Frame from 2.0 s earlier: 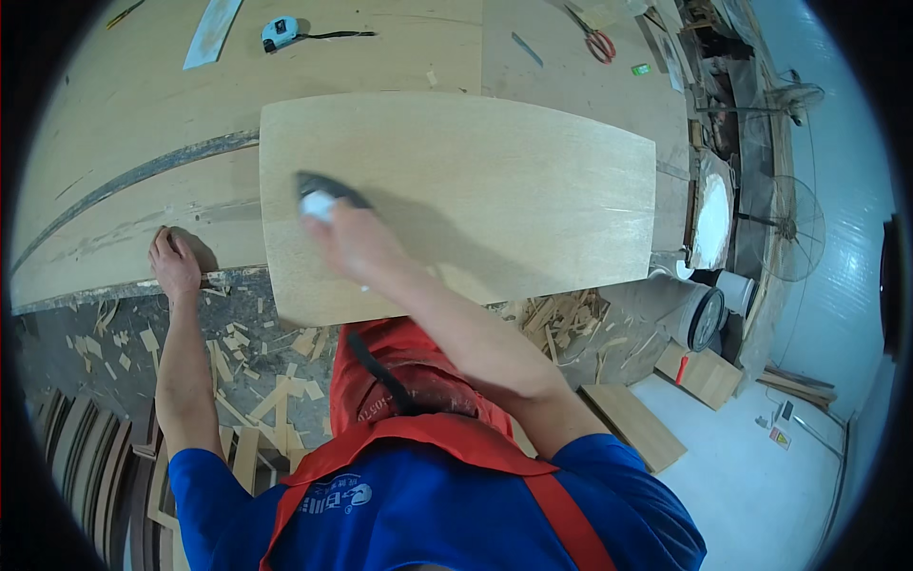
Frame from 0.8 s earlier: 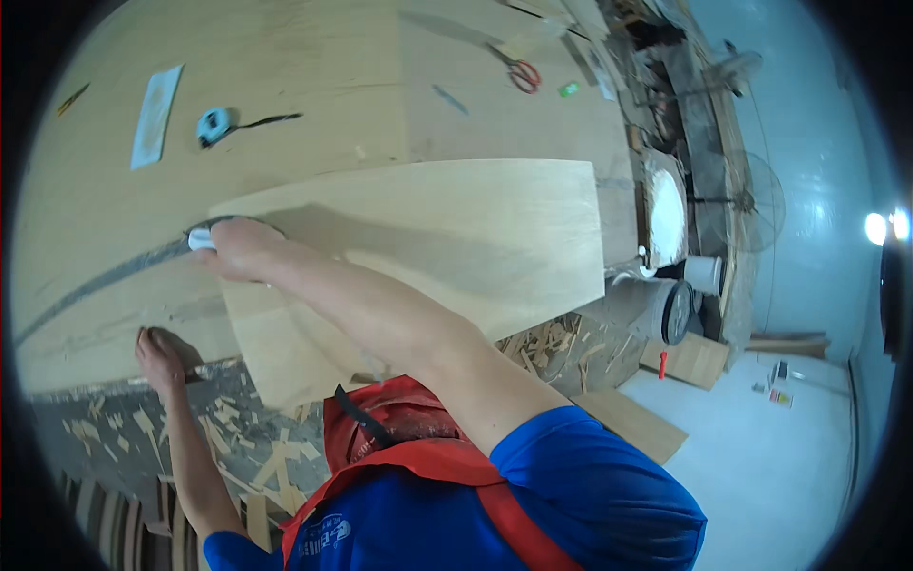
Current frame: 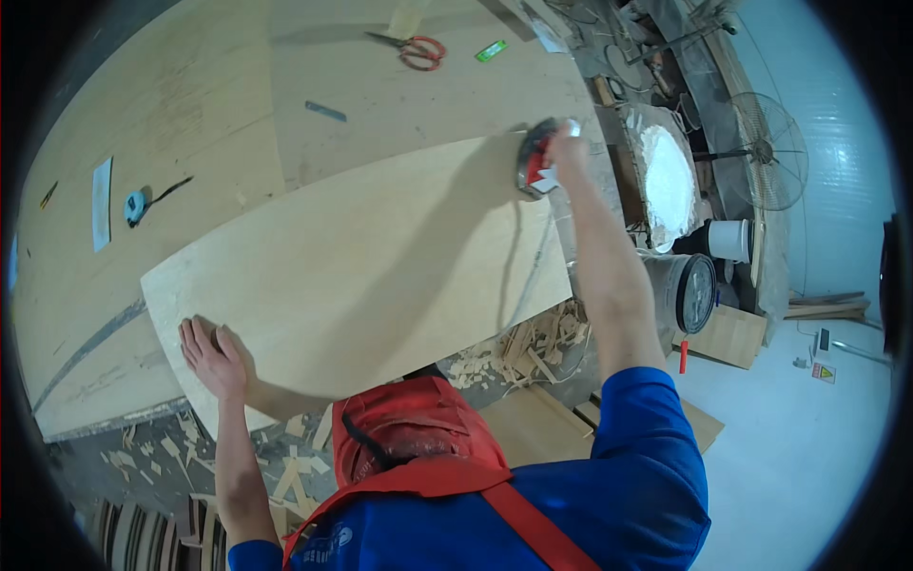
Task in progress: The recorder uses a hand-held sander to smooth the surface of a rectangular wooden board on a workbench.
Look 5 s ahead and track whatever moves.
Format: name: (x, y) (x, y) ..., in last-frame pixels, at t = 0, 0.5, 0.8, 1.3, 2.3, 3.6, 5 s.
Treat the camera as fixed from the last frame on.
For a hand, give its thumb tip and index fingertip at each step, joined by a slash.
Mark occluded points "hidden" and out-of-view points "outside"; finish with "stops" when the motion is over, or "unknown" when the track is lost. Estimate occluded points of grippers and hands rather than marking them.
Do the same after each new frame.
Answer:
red and grey hand-held iron: (542, 158) (339, 269) (272, 313) (379, 274) (405, 284) (231, 432) (528, 152)
left hand: (219, 332)/(193, 319) (210, 333)/(189, 319) (207, 338)/(189, 323) (211, 328)/(191, 317) (203, 331)/(185, 319) (130, 375)/(127, 351) (309, 266)/(277, 247)
right hand: (554, 118)/(541, 148) (319, 252)/(344, 280) (262, 332)/(290, 319) (358, 276)/(374, 276) (421, 284)/(436, 287) (224, 462)/(240, 441) (551, 112)/(546, 137)

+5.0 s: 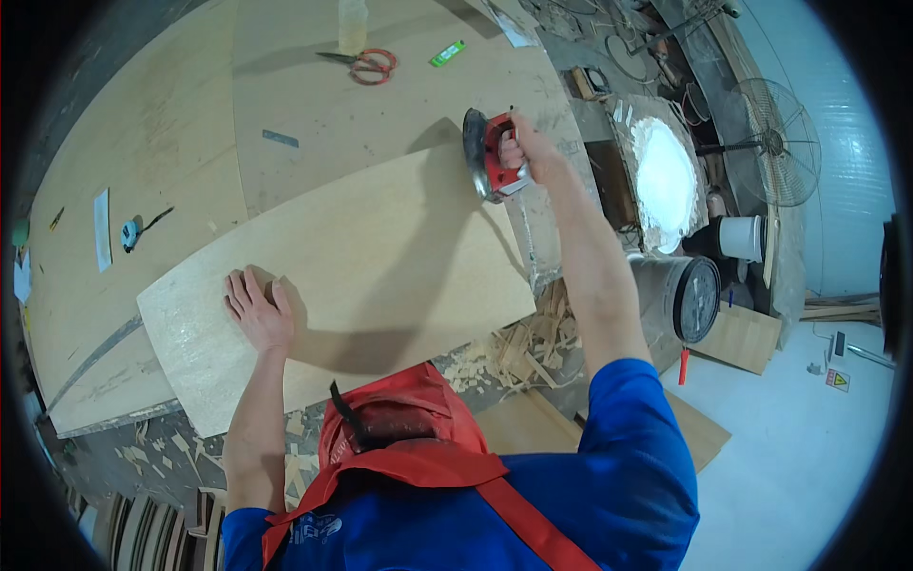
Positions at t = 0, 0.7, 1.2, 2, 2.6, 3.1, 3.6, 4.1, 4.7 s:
red and grey hand-held iron: (494, 154) (552, 328) (581, 197) (568, 207) stops
small flat metal blade: (280, 138) (280, 138) (280, 138) (280, 138) (286, 132) (287, 123) (385, 238) (363, 292) (374, 267)
left hand: (272, 284)/(242, 268) (275, 276)/(245, 261) (273, 279)/(242, 265) (277, 280)/(246, 266) (285, 276)/(256, 262) (282, 276)/(253, 262) (280, 281)/(252, 263) (284, 306)/(257, 278) (279, 332)/(253, 309)
right hand: (510, 110)/(505, 138) (578, 280)/(577, 308) (584, 195)/(589, 199) (527, 249)/(530, 246) (307, 133)/(311, 123) (304, 131)/(310, 125) (407, 249)/(411, 244) (380, 295)/(389, 300) (395, 269)/(407, 267)

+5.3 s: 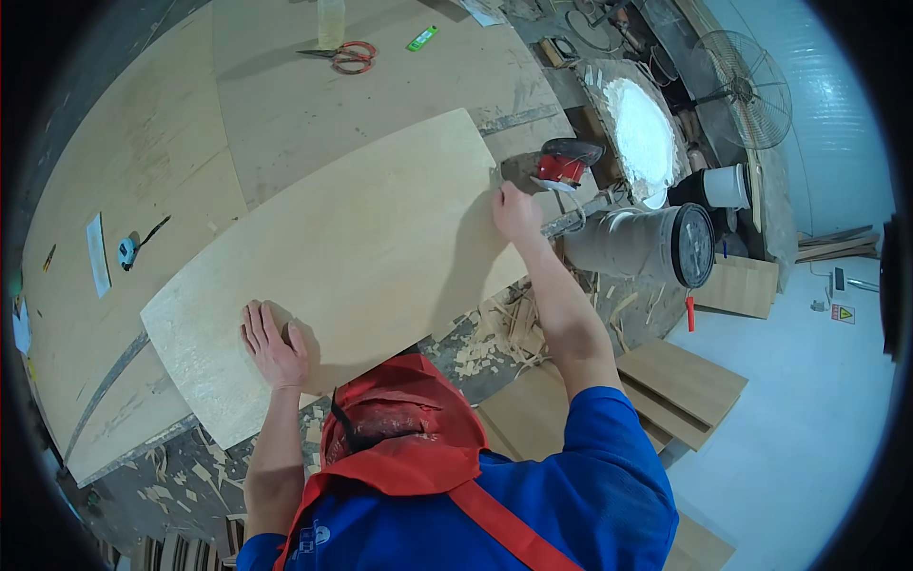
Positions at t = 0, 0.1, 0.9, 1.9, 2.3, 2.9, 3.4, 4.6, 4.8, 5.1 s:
small flat metal blade: (499, 176) (449, 206) (449, 201) (429, 213) (404, 231) (251, 321) (228, 340) (180, 366) (173, 388) (214, 334)
right hand: (484, 199)/(486, 200) (462, 213)/(466, 212) (466, 216)/(473, 216) (432, 235)/(440, 236) (389, 250)/(396, 252) (282, 321)/(293, 320) (261, 340)/(270, 339) (219, 363)/(227, 359) (200, 390)/(206, 386) (249, 335)/(260, 333)

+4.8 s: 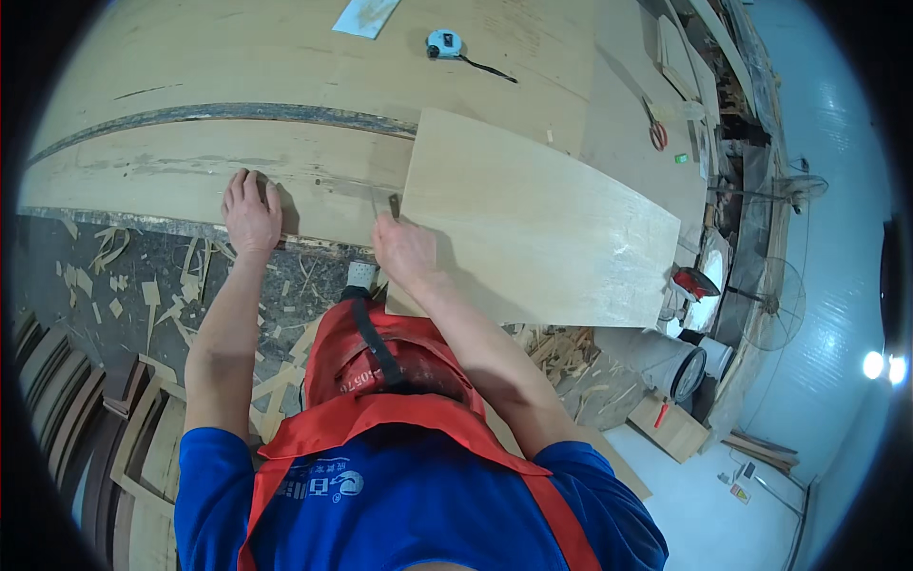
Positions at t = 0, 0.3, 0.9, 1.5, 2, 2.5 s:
small flat metal blade: (394, 208) (531, 217) (504, 214) (478, 214) (541, 230) (594, 252)
rectangular light wooden board: (542, 228) (542, 228) (537, 236) (478, 223) stops
left hand: (269, 185)/(252, 169) (266, 185)/(249, 169) (388, 198)/(376, 199) (326, 174)/(320, 182) (475, 225)/(473, 193) (501, 230)/(503, 201)
right hand: (382, 231)/(390, 233) (497, 231)/(501, 236) (500, 235)/(502, 238) (486, 240)/(488, 241) (552, 253)/(551, 253) (599, 268)/(597, 271)

